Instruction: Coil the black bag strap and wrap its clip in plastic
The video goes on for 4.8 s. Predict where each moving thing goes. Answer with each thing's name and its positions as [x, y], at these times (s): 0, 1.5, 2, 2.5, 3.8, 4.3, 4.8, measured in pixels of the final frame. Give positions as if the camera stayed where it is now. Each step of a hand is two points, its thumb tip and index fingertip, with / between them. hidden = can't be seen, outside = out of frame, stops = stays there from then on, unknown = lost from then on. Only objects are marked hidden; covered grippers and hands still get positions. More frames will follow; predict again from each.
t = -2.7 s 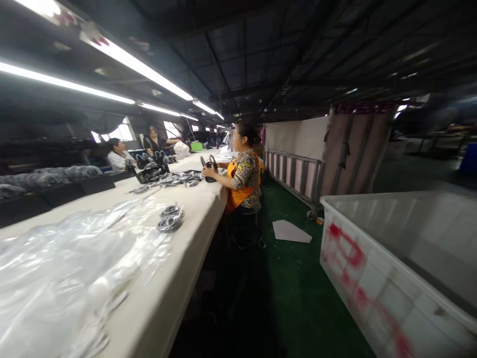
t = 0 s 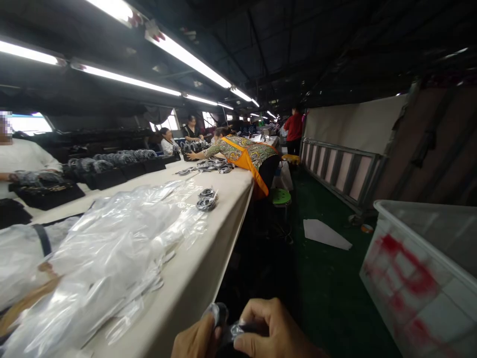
black bag strap in clear plastic sleeve: [226, 324] [192, 268] [211, 293] [232, 339] [211, 303] outside [197, 289]
right hand: [237, 342]/[241, 335] [214, 312]/[203, 312] [219, 343]/[217, 293] [235, 303]/[235, 310] outside/[218, 296] [234, 353]/[235, 348] [213, 327]/[207, 305]

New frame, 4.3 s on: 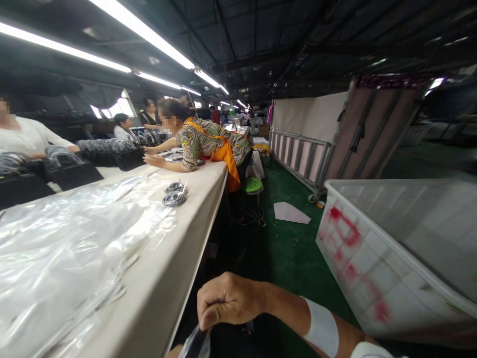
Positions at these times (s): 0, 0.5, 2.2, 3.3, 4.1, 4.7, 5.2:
black bag strap in clear plastic sleeve: [195, 343] [162, 286] [207, 307] [182, 314] [172, 278] [175, 285] [178, 299]
right hand: [202, 334]/[206, 330] [181, 318]/[174, 299] [204, 290]/[213, 288] [195, 278]/[182, 274] [201, 260]/[188, 289] [179, 276]/[182, 269] [183, 287]/[170, 286]

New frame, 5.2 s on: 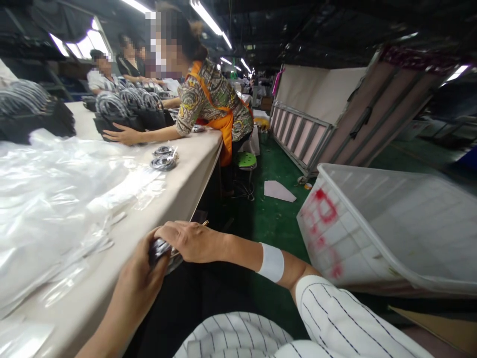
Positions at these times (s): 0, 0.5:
right hand: [169, 244]/[157, 242] [172, 240]/[165, 233]

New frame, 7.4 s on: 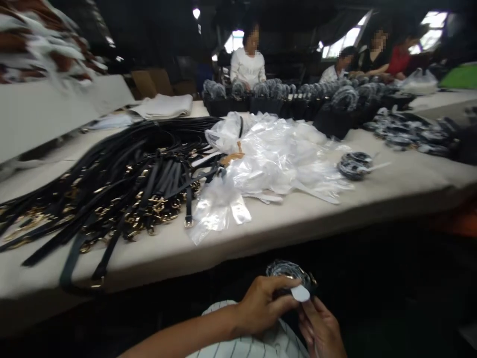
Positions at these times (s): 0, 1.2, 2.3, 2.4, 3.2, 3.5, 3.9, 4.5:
black bag strap in clear plastic sleeve: [289, 277] [289, 284] [281, 276] [281, 276] [270, 269] stops
small white wrapping strip: [300, 293] [293, 295] [280, 285] [280, 285] [270, 281] stops
right hand: [301, 295]/[298, 302] [294, 305]/[293, 307] [279, 288]/[278, 290] [280, 288]/[280, 291] [272, 283]/[271, 282] [273, 282]/[270, 278] stops

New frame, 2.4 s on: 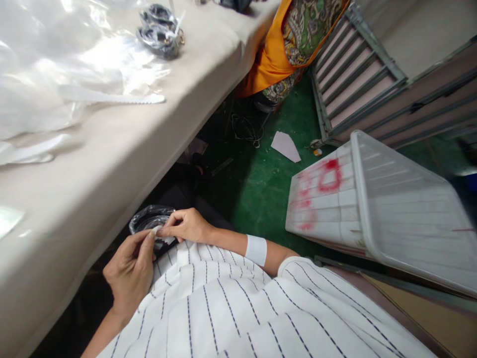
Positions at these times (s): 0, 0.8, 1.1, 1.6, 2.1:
black bag strap in clear plastic sleeve: [153, 224] [146, 226] stops
left hand: [154, 234]/[153, 231] [154, 243]/[155, 235] [151, 244]/[149, 236] [149, 245]/[151, 240] [146, 247]/[152, 234]
right hand: [154, 237]/[166, 231] [158, 233]/[157, 233] [159, 231]/[153, 230] stops

